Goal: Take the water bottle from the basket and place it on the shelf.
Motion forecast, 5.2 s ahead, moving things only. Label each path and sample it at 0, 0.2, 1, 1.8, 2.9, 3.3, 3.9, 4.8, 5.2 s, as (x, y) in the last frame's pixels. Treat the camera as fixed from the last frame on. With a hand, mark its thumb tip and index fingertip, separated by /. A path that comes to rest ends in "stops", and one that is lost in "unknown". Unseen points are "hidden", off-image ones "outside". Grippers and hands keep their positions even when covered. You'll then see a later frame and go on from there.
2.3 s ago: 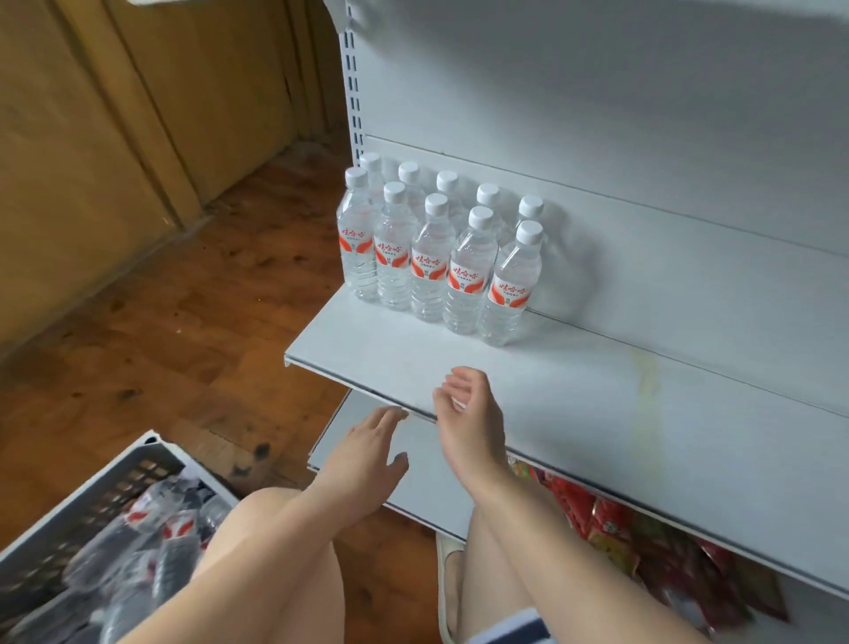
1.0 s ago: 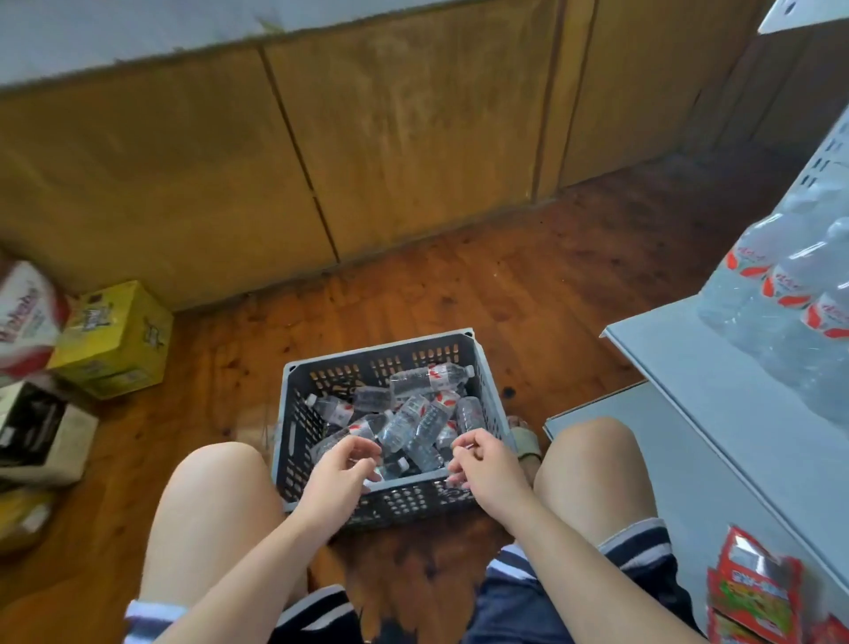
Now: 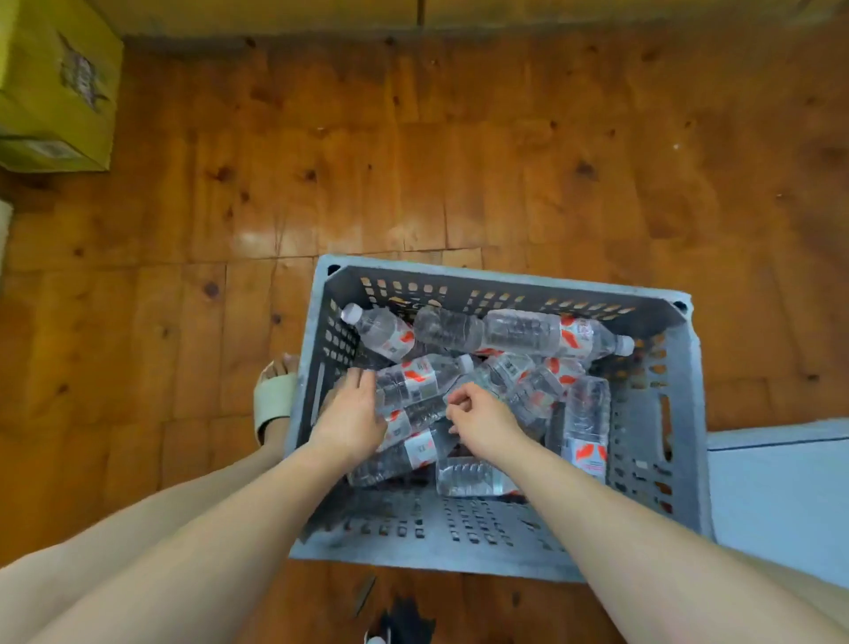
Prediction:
clear water bottle with red label: (411, 381) (418, 376) outside outside hidden hidden hidden hidden hidden
left hand: (380, 421)/(373, 382) (393, 407)/(374, 367) outside outside outside outside outside outside outside
right hand: (453, 403)/(448, 404) (452, 392)/(448, 394) (547, 613)/(513, 613) outside unknown

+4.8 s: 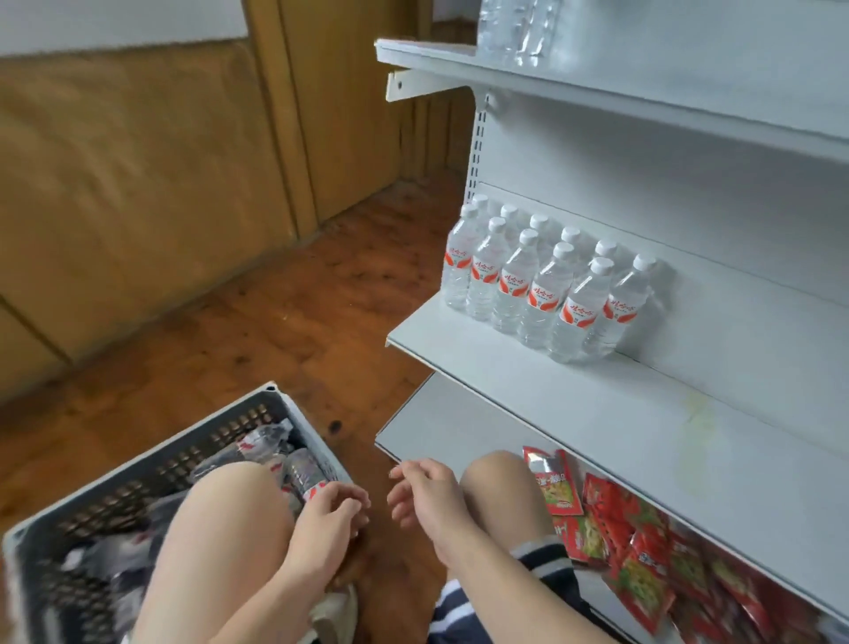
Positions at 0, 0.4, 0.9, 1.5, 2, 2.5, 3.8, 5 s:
clear water bottle with red label: (243, 450) (243, 450) (243, 450) (243, 450) (237, 454) (213, 464) (343, 528) (614, 413)
left hand: (353, 504)/(369, 501) (279, 558)/(294, 548) outside (132, 568)/(146, 560) (208, 481)/(201, 480) (167, 504)/(165, 492) (311, 541)/(290, 545) (548, 466)/(546, 427)
right hand: (408, 468)/(392, 483) (297, 500)/(290, 513) (233, 537)/(230, 551) (210, 475)/(207, 482) (263, 436)/(265, 440) (238, 440)/(250, 446) (354, 496)/(381, 481) (583, 429)/(605, 423)

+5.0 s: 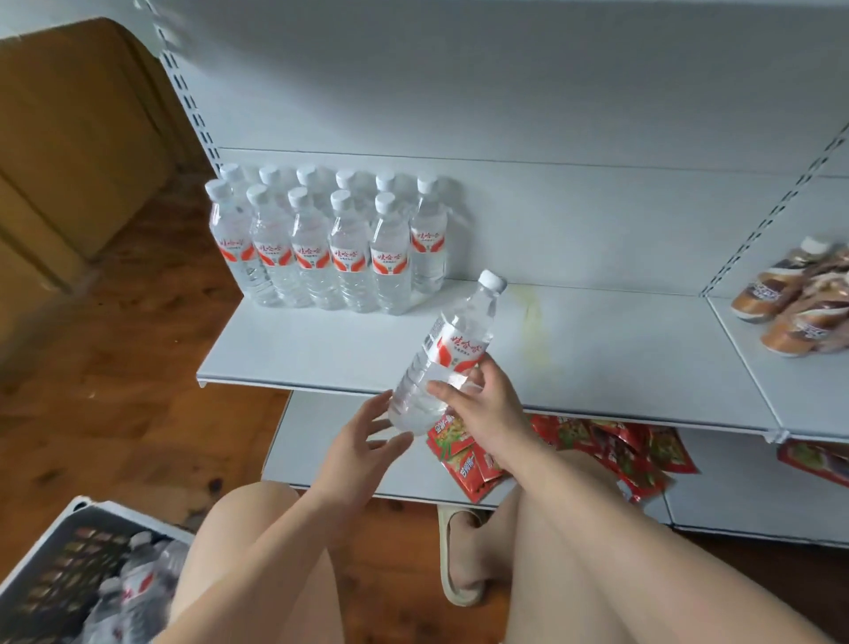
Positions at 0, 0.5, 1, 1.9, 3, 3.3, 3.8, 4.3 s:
clear water bottle with red label: (447, 355) (433, 275) (428, 259) stops
left hand: (412, 435)/(398, 396) (370, 414)/(352, 345) (372, 410)/(350, 344) outside outside outside outside outside
right hand: (426, 384)/(447, 365) (426, 309)/(440, 271) (425, 306)/(448, 303) (198, 608)/outside outside outside outside (144, 635)/outside

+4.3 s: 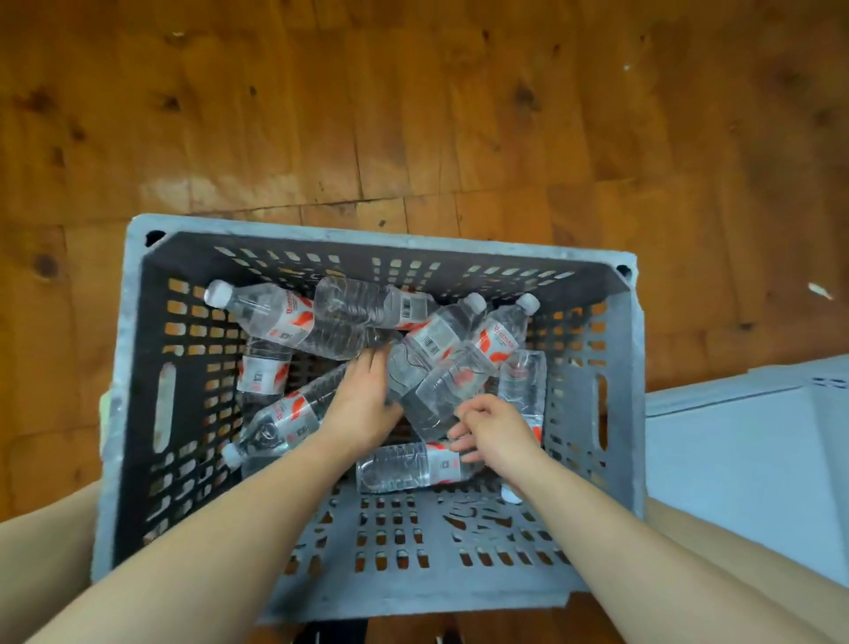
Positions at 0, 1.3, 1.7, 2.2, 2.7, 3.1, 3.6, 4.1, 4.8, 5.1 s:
clear water bottle with red label: (427, 345) outside outside hidden hidden hidden hidden outside hidden hidden
left hand: (406, 403)/(392, 345) outside outside outside outside outside outside outside outside outside
right hand: (467, 411)/(455, 416) outside outside outside outside outside outside outside outside outside

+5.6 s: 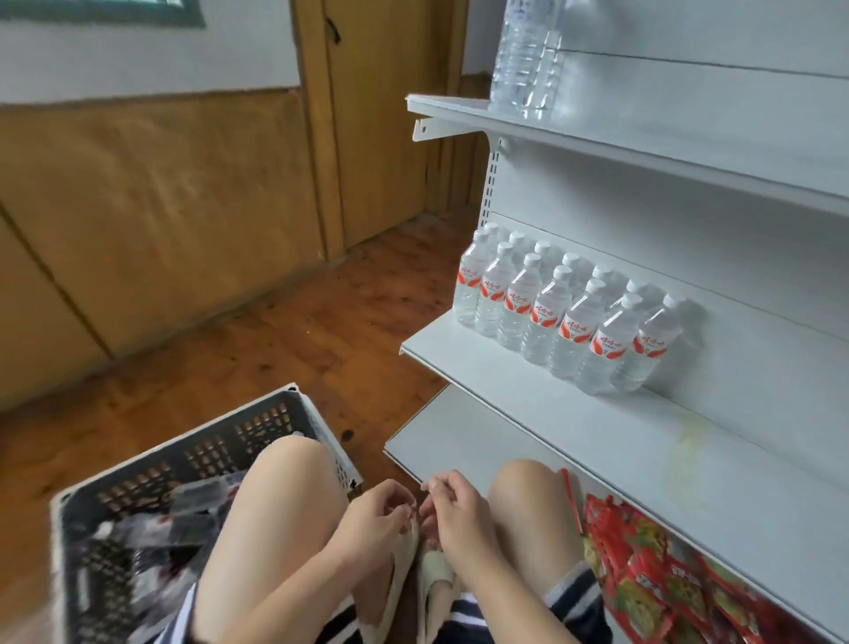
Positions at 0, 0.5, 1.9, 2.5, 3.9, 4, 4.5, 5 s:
clear water bottle with red label: hidden (277, 474) (277, 474) (272, 481) (222, 531) (251, 514) (407, 473) (526, 508)
left hand: (400, 508)/(414, 507) (266, 536)/(280, 531) (204, 562)/(210, 557) (240, 569)/(244, 585) (236, 521)/(239, 513) (262, 506)/(271, 499) (427, 477)/(425, 472) (540, 526)/(527, 500)
right hand: (434, 484)/(425, 500) (313, 494)/(306, 511) (262, 498)/(276, 499) (256, 478)/(281, 489) (261, 522)/(251, 548) (282, 512)/(264, 539) (406, 507)/(423, 519) (507, 550)/(522, 547)

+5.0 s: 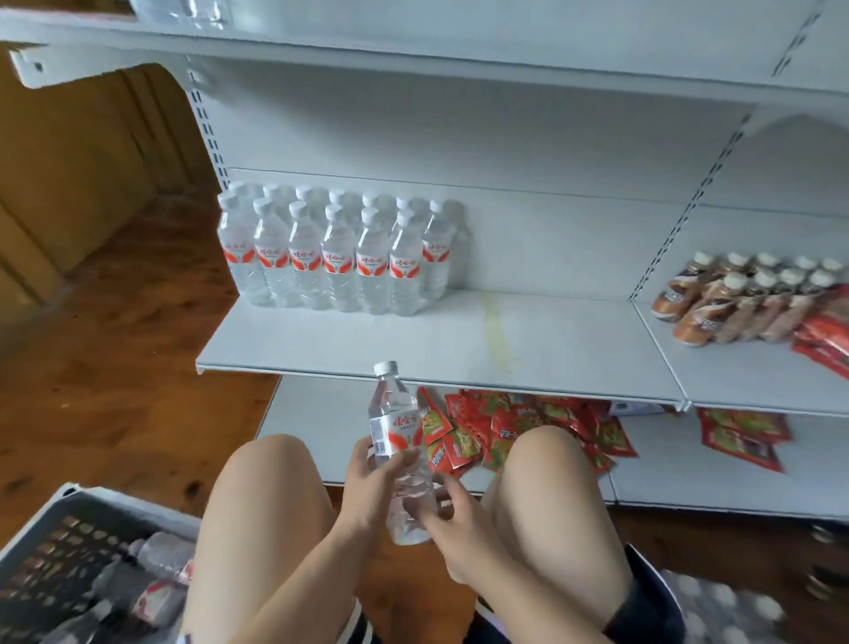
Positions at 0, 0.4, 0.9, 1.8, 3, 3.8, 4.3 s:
clear water bottle with red label: (399, 451) (444, 399) (450, 295) (441, 266) (441, 266) hidden hidden
left hand: (419, 457)/(399, 441) (452, 420)/(447, 391) (404, 351)/(395, 327) (359, 398)/(359, 377) (195, 576)/(207, 560) outside outside
right hand: (400, 498)/(413, 484) (421, 451)/(440, 413) (435, 337)/(452, 311) (416, 367)/(416, 361) (240, 514)/(233, 531) outside (106, 623)/(98, 635)

